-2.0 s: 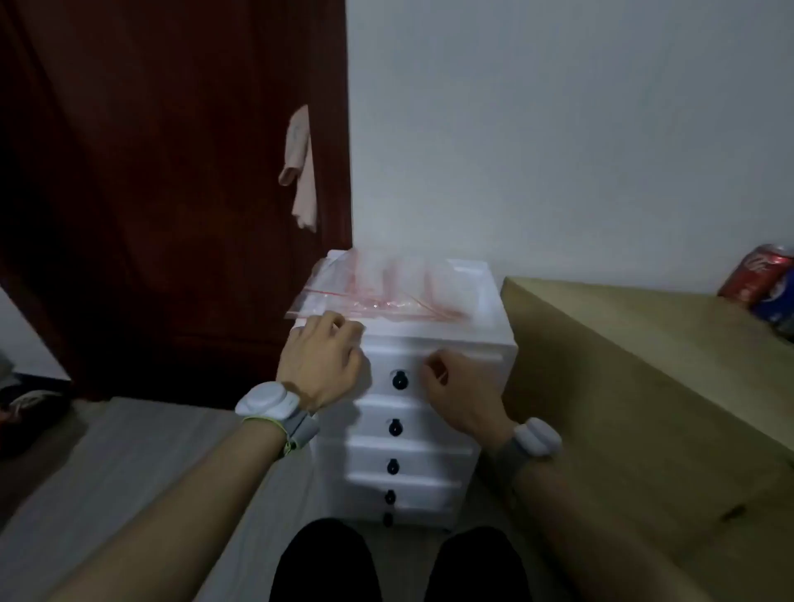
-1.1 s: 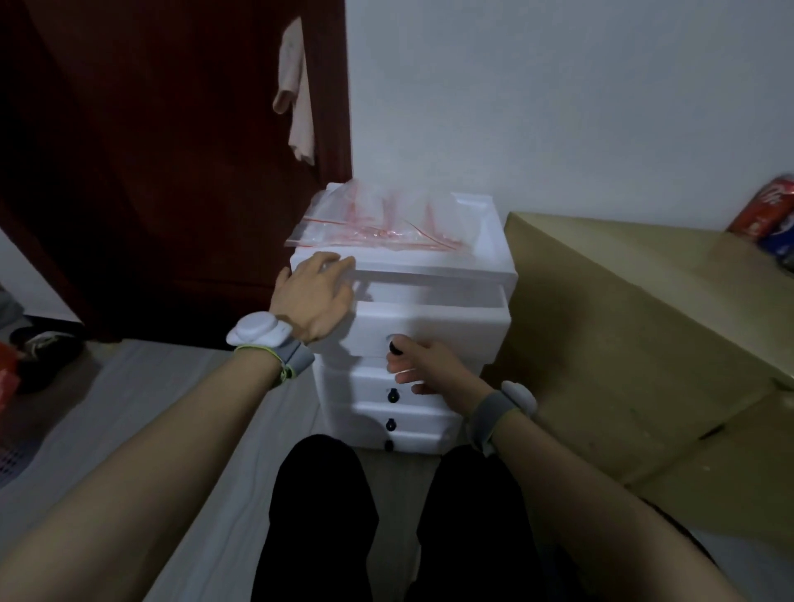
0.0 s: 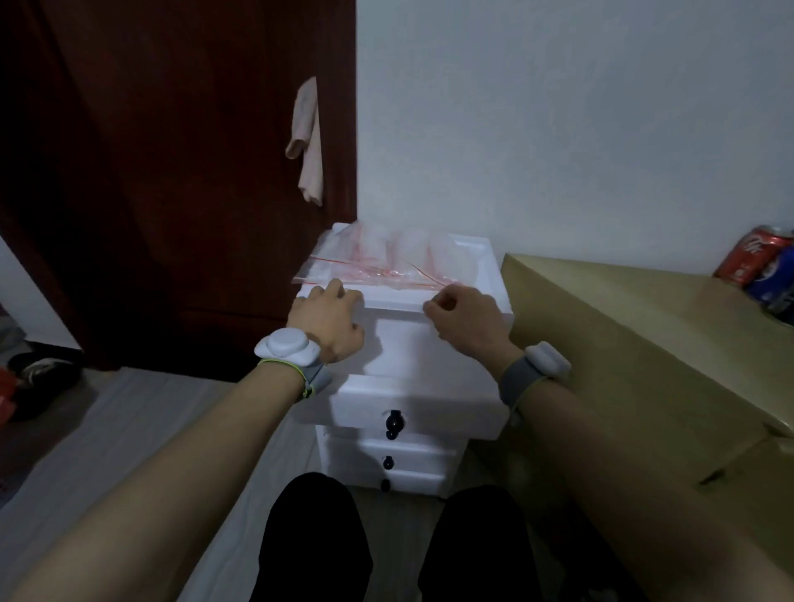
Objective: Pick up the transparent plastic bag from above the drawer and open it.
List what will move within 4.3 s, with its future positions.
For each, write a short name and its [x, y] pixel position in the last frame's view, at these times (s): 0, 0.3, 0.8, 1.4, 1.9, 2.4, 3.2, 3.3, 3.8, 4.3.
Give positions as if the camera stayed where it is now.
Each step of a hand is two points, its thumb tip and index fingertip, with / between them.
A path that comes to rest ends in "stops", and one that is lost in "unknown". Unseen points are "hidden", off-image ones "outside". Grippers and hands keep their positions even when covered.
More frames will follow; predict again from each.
clear outer zip bag: [449, 262] [449, 262] [442, 257] [413, 238] [407, 329] [408, 332] [408, 334] [406, 334] [398, 336] [400, 331]
bundle of small red-striped zip bags: [449, 258] [449, 258] [442, 255] [413, 262] [399, 335] [403, 347] [400, 354] [400, 354] [393, 351] [395, 344]
left hand: [356, 325]/[357, 300] [358, 319]/[354, 293] [356, 323]/[354, 296] [425, 316]/[390, 261] [361, 357]/[362, 320] [406, 304]/[390, 306] [407, 315]/[408, 322] [403, 315]/[404, 323] [377, 308]/[375, 317] [371, 328]/[373, 333]
right hand: [429, 301]/[432, 312] [442, 288]/[446, 261] [460, 266]/[456, 277] [458, 211]/[449, 223] [445, 320]/[444, 325] [425, 317]/[427, 318] [411, 321]/[412, 335] [409, 320]/[411, 333] [425, 311]/[423, 319] [440, 305]/[431, 315]

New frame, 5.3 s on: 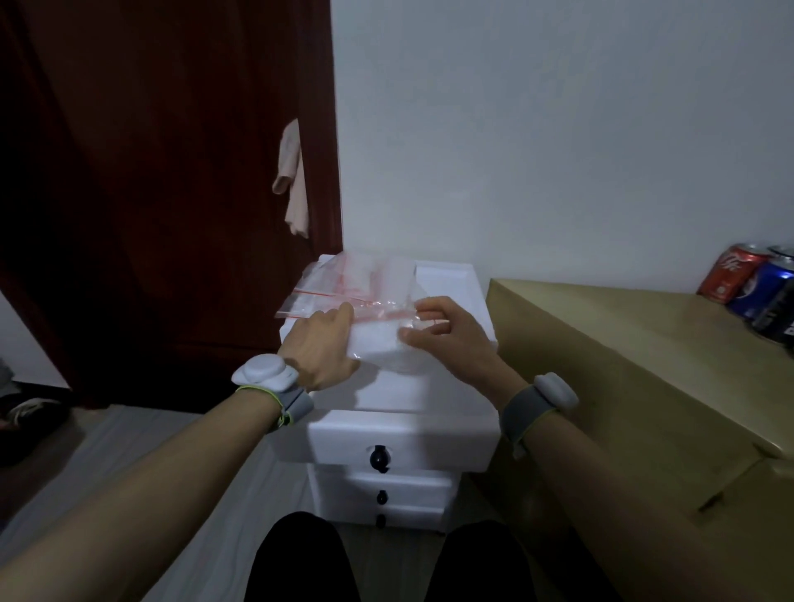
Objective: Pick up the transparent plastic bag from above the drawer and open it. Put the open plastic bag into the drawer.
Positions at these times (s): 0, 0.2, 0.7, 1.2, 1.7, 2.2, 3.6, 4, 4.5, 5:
clear outer zip bag: [382, 333] [387, 338] [354, 302] [391, 271] [401, 259] [381, 280] stops
bundle of small red-striped zip bags: [382, 331] [390, 337] [412, 319] [470, 298] [476, 283] [468, 273] [376, 375] [365, 381] [330, 376] [325, 380]
left hand: [357, 354]/[344, 323] [358, 356]/[352, 318] [320, 311]/[305, 284] [352, 270]/[338, 256] [386, 267]/[369, 218] [376, 303]/[380, 287] [350, 427]/[335, 439] [333, 424]/[318, 435] [278, 378]/[284, 381] [277, 378]/[282, 384]
right hand: [400, 331]/[413, 309] [396, 343]/[405, 323] [444, 319]/[444, 308] [494, 311]/[500, 305] [501, 299]/[510, 295] [493, 294]/[495, 291] [397, 389]/[402, 388] [378, 399]/[383, 400] [330, 379]/[333, 374] [314, 381]/[330, 385]

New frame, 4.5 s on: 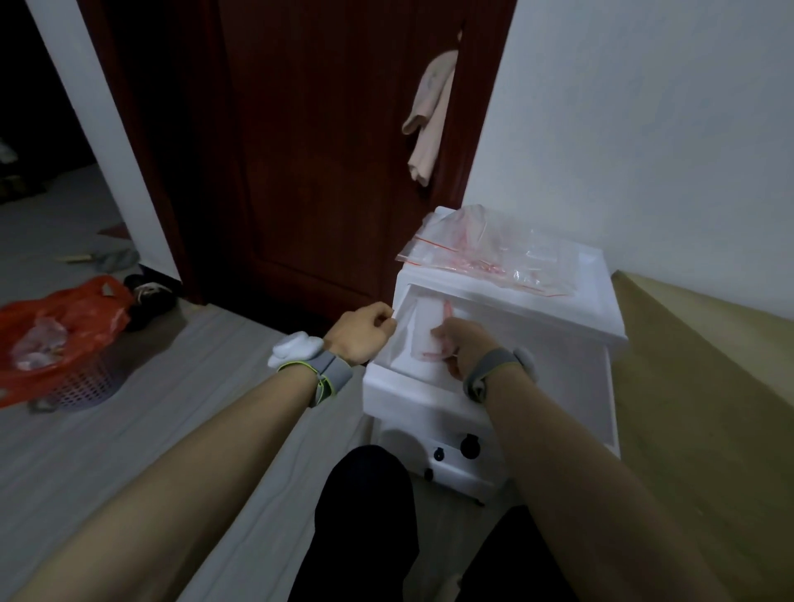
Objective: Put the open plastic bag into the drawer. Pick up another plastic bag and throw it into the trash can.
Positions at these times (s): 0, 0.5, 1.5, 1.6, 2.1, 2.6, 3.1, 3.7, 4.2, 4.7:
clear outer zip bag: [519, 253] [519, 253] [519, 253] [519, 253] [631, 260] outside outside outside outside outside
left hand: [394, 319]/[396, 324] [393, 319]/[394, 326] [453, 286]/[461, 254] [463, 288]/[469, 261] [499, 307]/[493, 279] [715, 416]/[716, 385] outside outside [725, 503]/[742, 486] [648, 344]/[655, 334]
right hand: [437, 333]/[439, 329] [418, 331]/[430, 339] [519, 264]/[535, 242] [528, 269]/[542, 227] [647, 285]/[632, 290] outside outside outside outside/[758, 593] [699, 362]/[691, 357]

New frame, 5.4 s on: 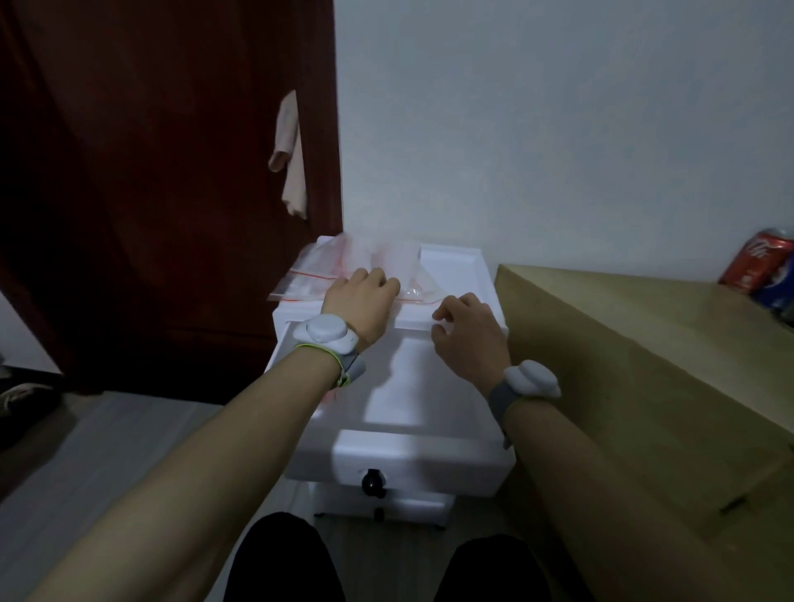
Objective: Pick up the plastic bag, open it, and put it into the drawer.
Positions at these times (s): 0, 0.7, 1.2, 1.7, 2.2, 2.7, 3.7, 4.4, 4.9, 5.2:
clear outer zip bag: [399, 267] [410, 274] [401, 276] [405, 341] [400, 382] [398, 373] [416, 365] [428, 328] [390, 344] [388, 343]
bundle of small red-striped zip bags: [395, 262] [406, 268] [395, 286] [405, 363] [400, 402] [396, 398] [414, 386] [412, 341] [389, 343] [399, 340]
left hand: [379, 302]/[388, 288] [403, 287]/[405, 295] [427, 246]/[428, 243] [425, 268]/[423, 270] [422, 328]/[411, 331] [408, 346]/[399, 350] [392, 349]/[384, 369] [399, 372]/[380, 342] [358, 365]/[355, 319] [358, 359]/[358, 316]
right hand: [439, 321]/[437, 316] [428, 317]/[434, 310] [438, 253]/[438, 262] [417, 289]/[418, 285] [408, 355]/[412, 367] [412, 354]/[408, 366] [453, 343]/[447, 346] [468, 304]/[472, 308] [394, 352]/[407, 348] [408, 340]/[415, 330]

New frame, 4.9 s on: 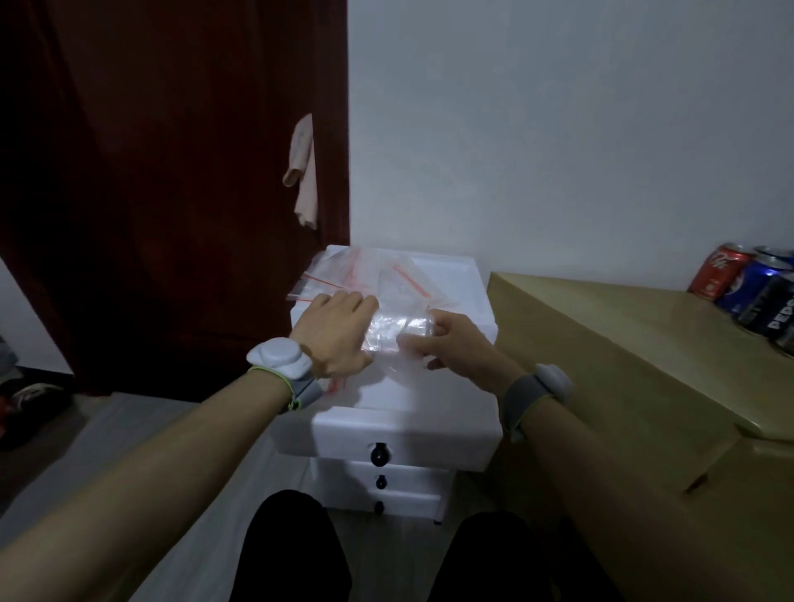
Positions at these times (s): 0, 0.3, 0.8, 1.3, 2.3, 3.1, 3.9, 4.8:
clear outer zip bag: [397, 335] [395, 335] [385, 260] [420, 282] [420, 282] [420, 282] [420, 282] [411, 284]
bundle of small red-striped zip bags: [397, 333] [405, 332] [490, 287] [489, 294] [358, 371] [361, 361] stops
left hand: [369, 354]/[367, 315] [368, 349]/[369, 312] [360, 276]/[340, 254] [412, 272]/[392, 250] [324, 331]/[323, 340] [298, 349]/[293, 348] [297, 367]/[317, 306] [329, 328]/[341, 305]
right hand: [401, 341]/[411, 338] [413, 331]/[418, 324] [510, 294]/[515, 298] [516, 304]/[523, 306] [367, 374]/[366, 377] [366, 363]/[363, 371] [388, 346]/[393, 353] [450, 286]/[445, 292]

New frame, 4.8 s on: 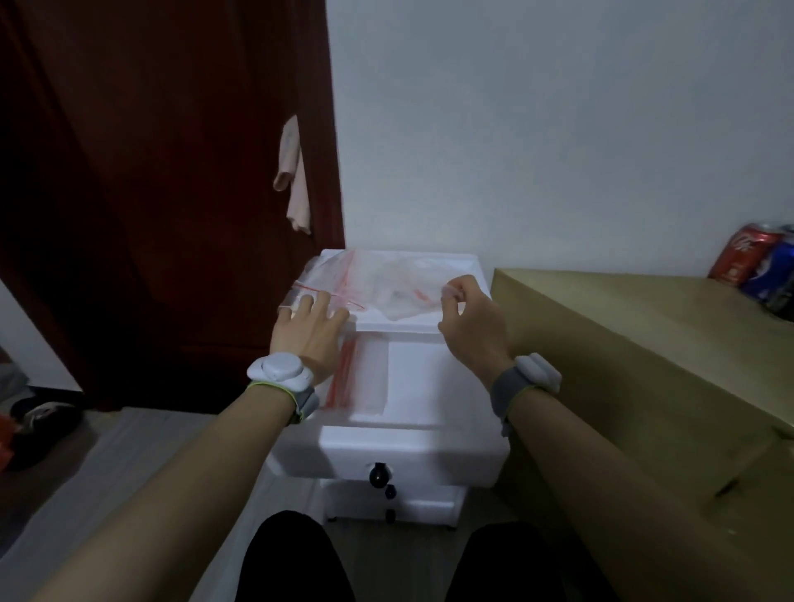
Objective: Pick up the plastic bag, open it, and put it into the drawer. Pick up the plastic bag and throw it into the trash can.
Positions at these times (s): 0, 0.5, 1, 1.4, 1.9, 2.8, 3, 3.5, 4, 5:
clear outer zip bag: [409, 288] [579, 284] [723, 325] [747, 344] outside outside outside outside hidden hidden
left hand: [325, 339]/[337, 313] [478, 321]/[477, 305] [630, 363]/[647, 329] [642, 389]/[668, 342] [661, 412]/[713, 369] [730, 482]/[786, 418] [722, 477]/[787, 420] [604, 378]/[619, 346] [413, 321]/[416, 290] [401, 281]/[402, 290]
right hand: [451, 288]/[446, 295] [626, 283]/[617, 289] [779, 334]/[768, 351] [786, 379]/[780, 389] outside outside outside [629, 414]/[630, 413] [470, 316]/[470, 302] [440, 268]/[436, 275]

